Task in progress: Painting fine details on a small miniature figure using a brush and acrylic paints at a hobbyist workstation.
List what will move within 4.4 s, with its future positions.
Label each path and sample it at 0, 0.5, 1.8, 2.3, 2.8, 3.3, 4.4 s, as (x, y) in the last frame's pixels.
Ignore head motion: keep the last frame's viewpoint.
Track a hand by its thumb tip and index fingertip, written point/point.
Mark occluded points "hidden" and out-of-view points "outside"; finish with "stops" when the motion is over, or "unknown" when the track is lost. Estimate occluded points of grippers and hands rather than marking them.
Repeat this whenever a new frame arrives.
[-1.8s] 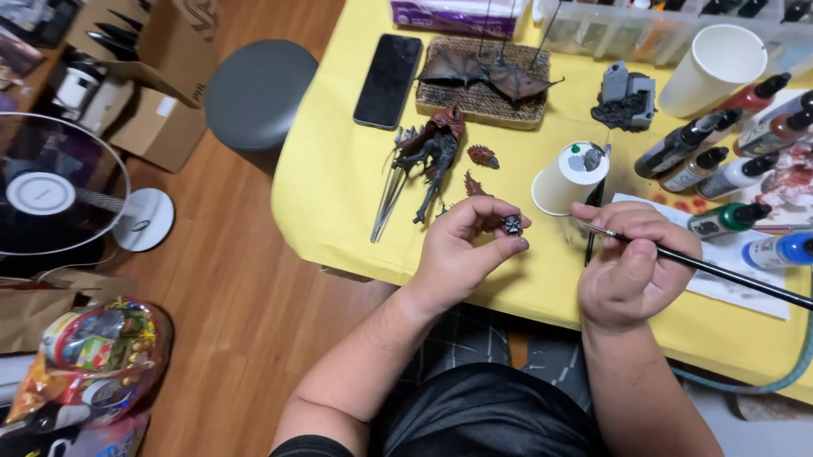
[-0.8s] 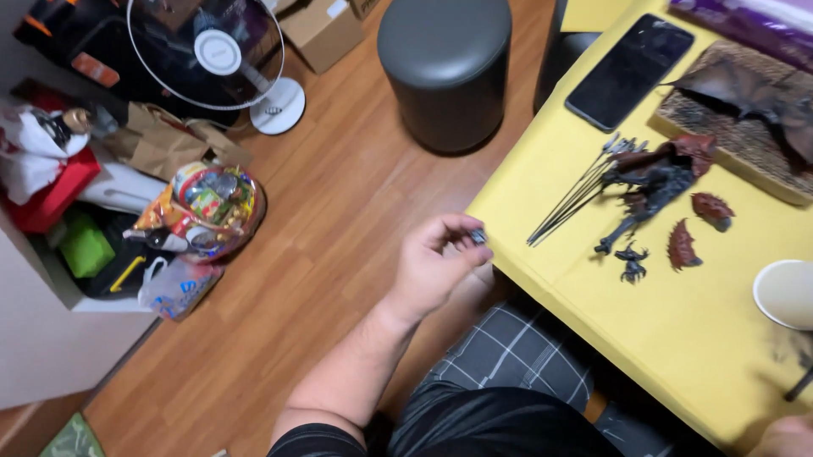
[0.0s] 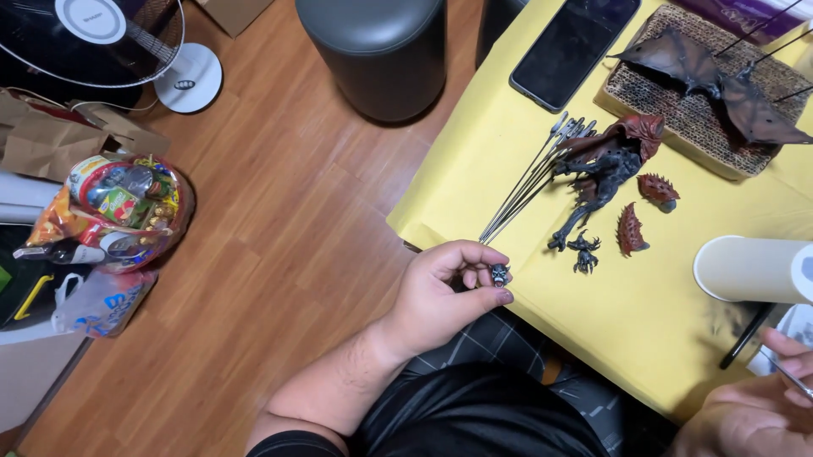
small dark miniature head: (500, 274) (498, 278) (490, 262) (521, 282) (529, 286) (532, 280) (550, 300)
black fine-tip paintbrush: (790, 377) (793, 382) (795, 387) outside outside outside outside
left hand: (510, 296)/(503, 261) (508, 301)/(505, 264) (499, 277)/(490, 247) (534, 299)/(518, 269) (543, 304)/(522, 271) (548, 301)/(522, 270) (557, 314)/(550, 286)
right hand: outside/(791, 378) outside/(790, 385) outside/(781, 385) outside outside/(804, 415) outside outside/(807, 405)

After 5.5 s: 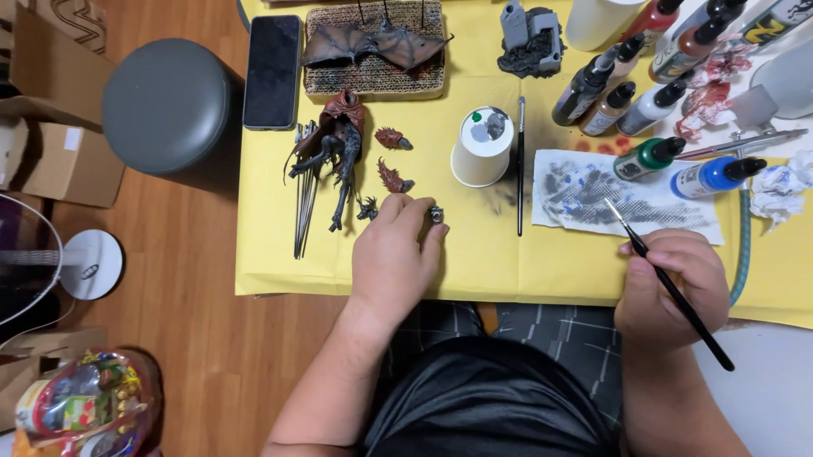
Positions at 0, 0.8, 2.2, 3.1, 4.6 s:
black fine-tip paintbrush: (668, 284) (616, 286) (622, 289) (613, 287) (654, 224)
left hand: (439, 230)/(431, 203) (515, 237)/(526, 220) (537, 230)/(543, 213) (541, 233)/(541, 239) (528, 266)/(499, 275)
right hand: (642, 245)/(651, 258) (597, 257)/(588, 257) (605, 268)/(595, 266) (618, 286)/(626, 297) (651, 264)/(650, 258)

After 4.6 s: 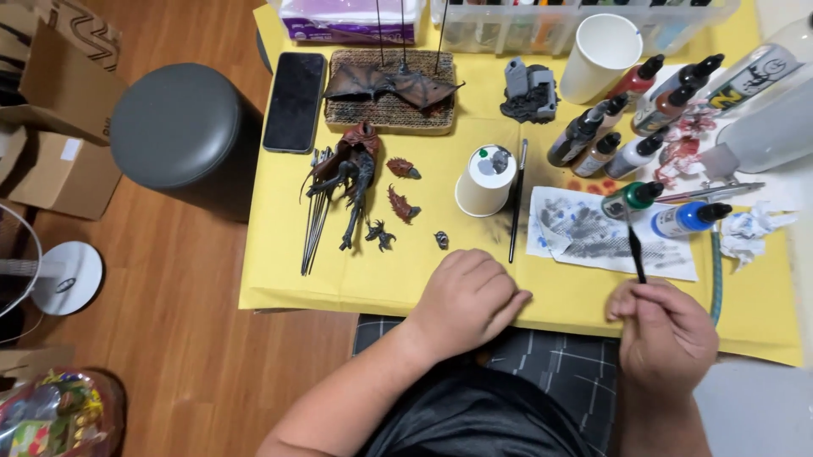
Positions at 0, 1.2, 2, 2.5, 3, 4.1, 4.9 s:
black fine-tip paintbrush: (638, 260) (611, 268) outside (741, 26) outside hidden (590, 282)
orange paint bottle: hidden hidden hidden hidden outside outside (462, 333)
black bottle cap: hidden hidden hidden hidden hidden outside (473, 331)
left hand: (528, 291)/(500, 298) (529, 319)/(502, 317) (531, 317)/(500, 318) (528, 319)/(500, 322) (527, 320)/(501, 321) (521, 316)/(500, 318) (479, 342)/(476, 309)
right hand: (637, 297)/(635, 291) (620, 283)/(615, 275) (712, 111)/(701, 115) (681, 61)/(670, 50) outside outside (575, 314)/(560, 278)

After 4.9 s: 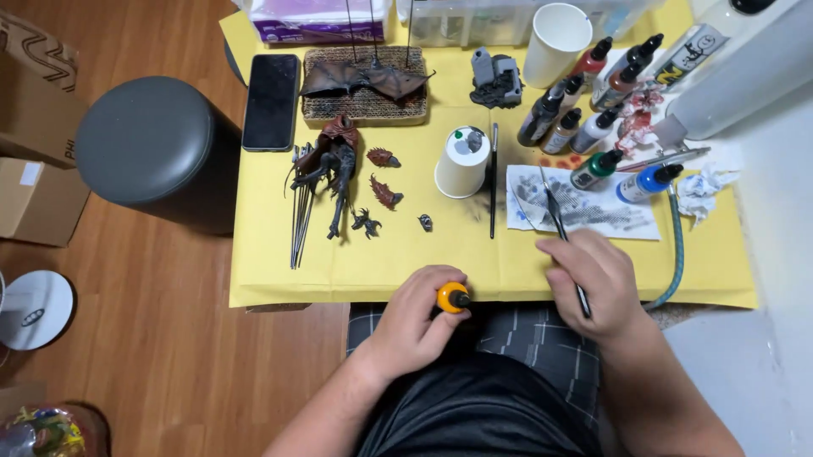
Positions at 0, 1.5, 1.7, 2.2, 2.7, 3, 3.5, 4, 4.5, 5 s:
black fine-tip paintbrush: (564, 241) (502, 185) stops
orange paint bottle: (451, 298) (566, 281) (560, 287) (533, 303) (498, 296) (430, 208) (416, 132) (415, 144) stops
black bottle cap: (461, 300) (610, 258) (582, 290) (552, 300) (509, 298) (437, 204) (417, 120) (414, 129) stops
tall white brush holder tube: (750, 79) (750, 79) (750, 79) (750, 79) (750, 79) (750, 79) (750, 79) (804, 71) outside outside
left hand: (467, 308)/(462, 278) (458, 310)/(458, 268) (462, 307)/(464, 280) (489, 315)/(488, 276) (506, 307)/(507, 254) (437, 221)/(432, 192) (413, 144)/(409, 136) (418, 158)/(412, 110) (711, 166)/(780, 67) (794, 152)/outside
right hand: (553, 272)/(537, 241) (618, 271)/(581, 254) (577, 306)/(557, 280) (552, 311)/(528, 293) (503, 310)/(496, 285) (650, 229)/(643, 230) outside outside (801, 148)/(801, 140) outside

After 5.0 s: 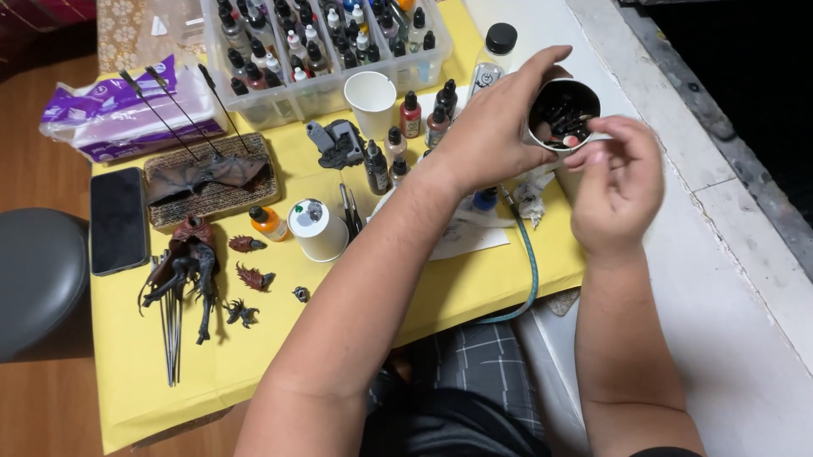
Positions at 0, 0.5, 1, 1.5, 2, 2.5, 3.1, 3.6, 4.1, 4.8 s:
tall white brush holder tube: (560, 119) (543, 100) (533, 95) (527, 97) (526, 102) (545, 82) (540, 73) (549, 78) (517, 99) (465, 132)
dark teal detail paintbrush: hidden hidden hidden hidden hidden (626, 22) (643, 142) (598, 239) (431, 337) (406, 368)
left hand: (560, 160)/(568, 53) (544, 142)/(542, 39) (536, 137)/(527, 35) (534, 138)/(537, 37) (543, 140)/(551, 40) (555, 118)/(540, 26) (565, 73)/(532, 5) (556, 81)/(552, 42) (402, 346)/(403, 348) (294, 313)/(314, 312)
right hand: (602, 148)/(604, 131) (622, 112)/(628, 93) (602, 97)/(591, 86) (543, 80)/(531, 77) (547, 83)/(537, 85) outside (716, 107)/(720, 99) (639, 201)/(641, 191) (457, 342)/(451, 314) (414, 379)/(402, 380)

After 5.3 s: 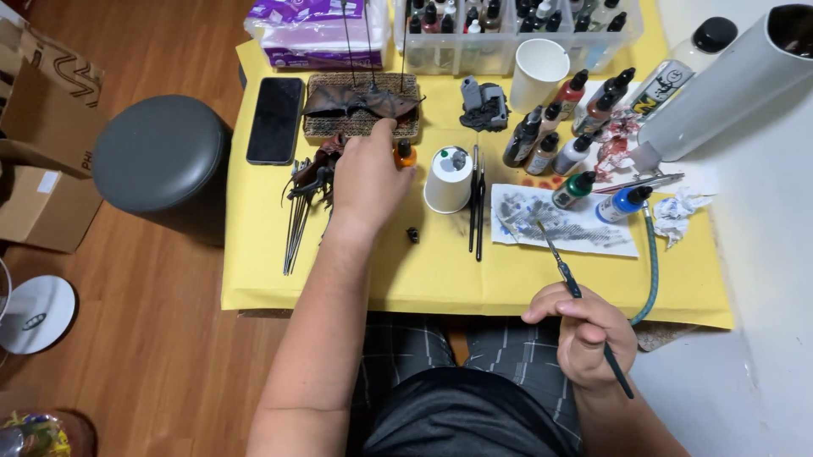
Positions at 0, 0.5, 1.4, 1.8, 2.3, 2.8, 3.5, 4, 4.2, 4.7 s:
orange paint bottle: (404, 156) (397, 150) (448, 279) (452, 310) (457, 333) (451, 319) (431, 288) (423, 267) (422, 271) (426, 274)
black bottle cap: (404, 149) (394, 141) (448, 279) (467, 309) (470, 332) (467, 314) (501, 270) stops
dark teal detail paintbrush: (582, 302) (592, 289) (486, 270) (496, 301) (504, 302) (495, 303) (531, 259) (600, 258) (569, 265) (563, 271)
left hand: (412, 168)/(392, 124) (403, 161)/(387, 125) (453, 287)/(450, 260) (452, 324)/(449, 287) (453, 352)/(470, 321) (455, 334)/(460, 307) (435, 299)/(440, 269) (429, 278)/(424, 244) (427, 279)/(425, 250) (433, 283)/(433, 255)
right hand: (591, 333)/(562, 304) (575, 296)/(559, 284) (452, 282)/(468, 265) (458, 321)/(491, 320) (469, 359)/(464, 325) (465, 329)/(465, 308) (509, 279)/(506, 269) (588, 264)/(577, 241) (540, 250)/(532, 239) (524, 261)/(535, 242)

